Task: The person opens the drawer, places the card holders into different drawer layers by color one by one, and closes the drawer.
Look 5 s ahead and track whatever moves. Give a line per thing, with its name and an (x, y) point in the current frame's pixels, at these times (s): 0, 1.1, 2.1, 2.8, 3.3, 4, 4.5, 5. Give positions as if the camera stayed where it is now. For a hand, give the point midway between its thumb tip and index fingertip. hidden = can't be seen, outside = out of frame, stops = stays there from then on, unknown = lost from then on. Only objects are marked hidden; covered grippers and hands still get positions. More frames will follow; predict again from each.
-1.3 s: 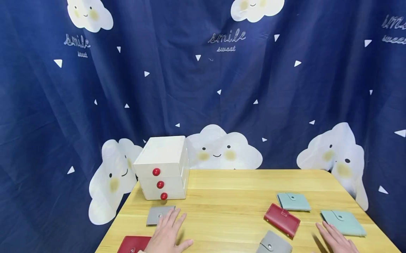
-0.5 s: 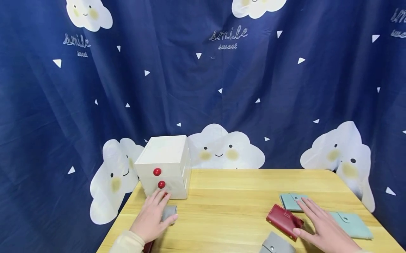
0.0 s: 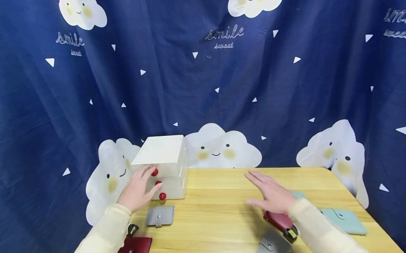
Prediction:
white three-drawer box with red knobs: (162, 165) (165, 166) (166, 166) (175, 167) (190, 169) (211, 169) (222, 169) (231, 166)
white drawer with red knob: (158, 171) (158, 171) (162, 171) (172, 173) (188, 175) (210, 176) (222, 176) (231, 172)
left hand: (157, 177) (144, 154) (147, 158) (158, 159) (174, 160) (197, 160) (210, 159) (219, 157)
right hand: (246, 188) (182, 162) (177, 164) (190, 168) (208, 172) (230, 172) (240, 168) (244, 153)

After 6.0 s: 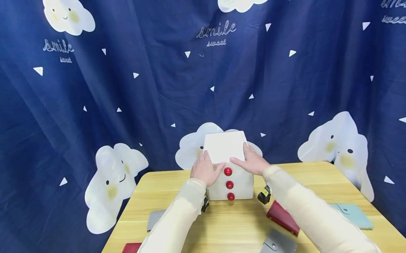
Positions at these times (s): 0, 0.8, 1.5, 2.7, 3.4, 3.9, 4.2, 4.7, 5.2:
white drawer with red knob: (228, 171) (228, 170) (227, 171) (227, 171) (228, 171) (228, 172) (228, 174) (229, 177) (229, 179)
left hand: (213, 157) (213, 156) (210, 166) (228, 178) (229, 174) (229, 177) (229, 182) (230, 190) (231, 194)
right hand: (237, 150) (237, 150) (237, 150) (229, 151) stops

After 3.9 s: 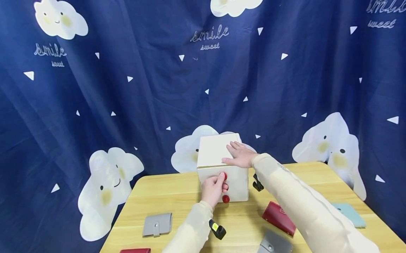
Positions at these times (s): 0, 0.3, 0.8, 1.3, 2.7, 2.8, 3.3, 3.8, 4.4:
white drawer with red knob: (223, 174) (223, 176) (224, 179) (224, 181) (225, 187) stops
left hand: (224, 179) (225, 184) (226, 192) (226, 196) (227, 210) (227, 210) (226, 210) (210, 216) (178, 210)

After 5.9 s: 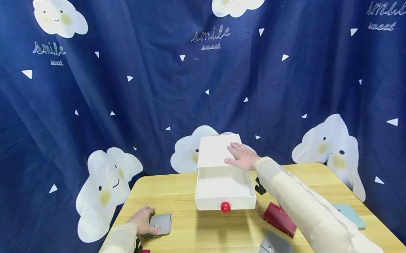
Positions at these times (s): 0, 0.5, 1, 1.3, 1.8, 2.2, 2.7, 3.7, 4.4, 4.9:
gray card holder: (159, 224) (161, 223) (166, 220) (167, 220) (166, 223) (167, 224) (167, 225) (169, 202) (172, 193) (178, 181)
left hand: (156, 223) (160, 225) (164, 224) (167, 222) (165, 224) (164, 224) (163, 225) (164, 202) (165, 191) (169, 181)

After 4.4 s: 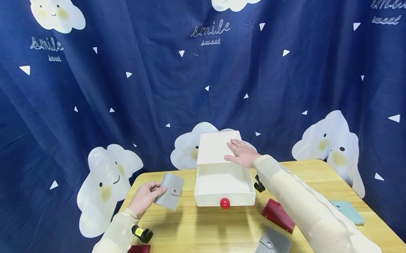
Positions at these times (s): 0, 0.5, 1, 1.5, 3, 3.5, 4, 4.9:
gray card holder: (169, 191) (173, 180) (187, 173) (201, 174) (224, 179) (227, 177) (233, 176) (237, 176)
left hand: (165, 188) (168, 178) (184, 171) (199, 170) (220, 178) (222, 174) (225, 174) (231, 177)

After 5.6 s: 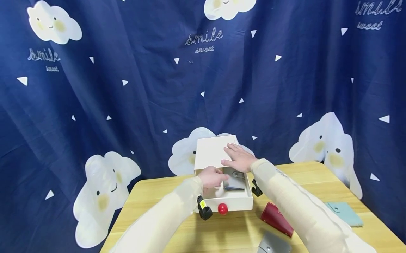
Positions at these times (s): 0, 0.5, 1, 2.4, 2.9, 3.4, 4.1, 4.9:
left hand: (226, 179) (208, 163) (199, 158) (204, 159) unknown

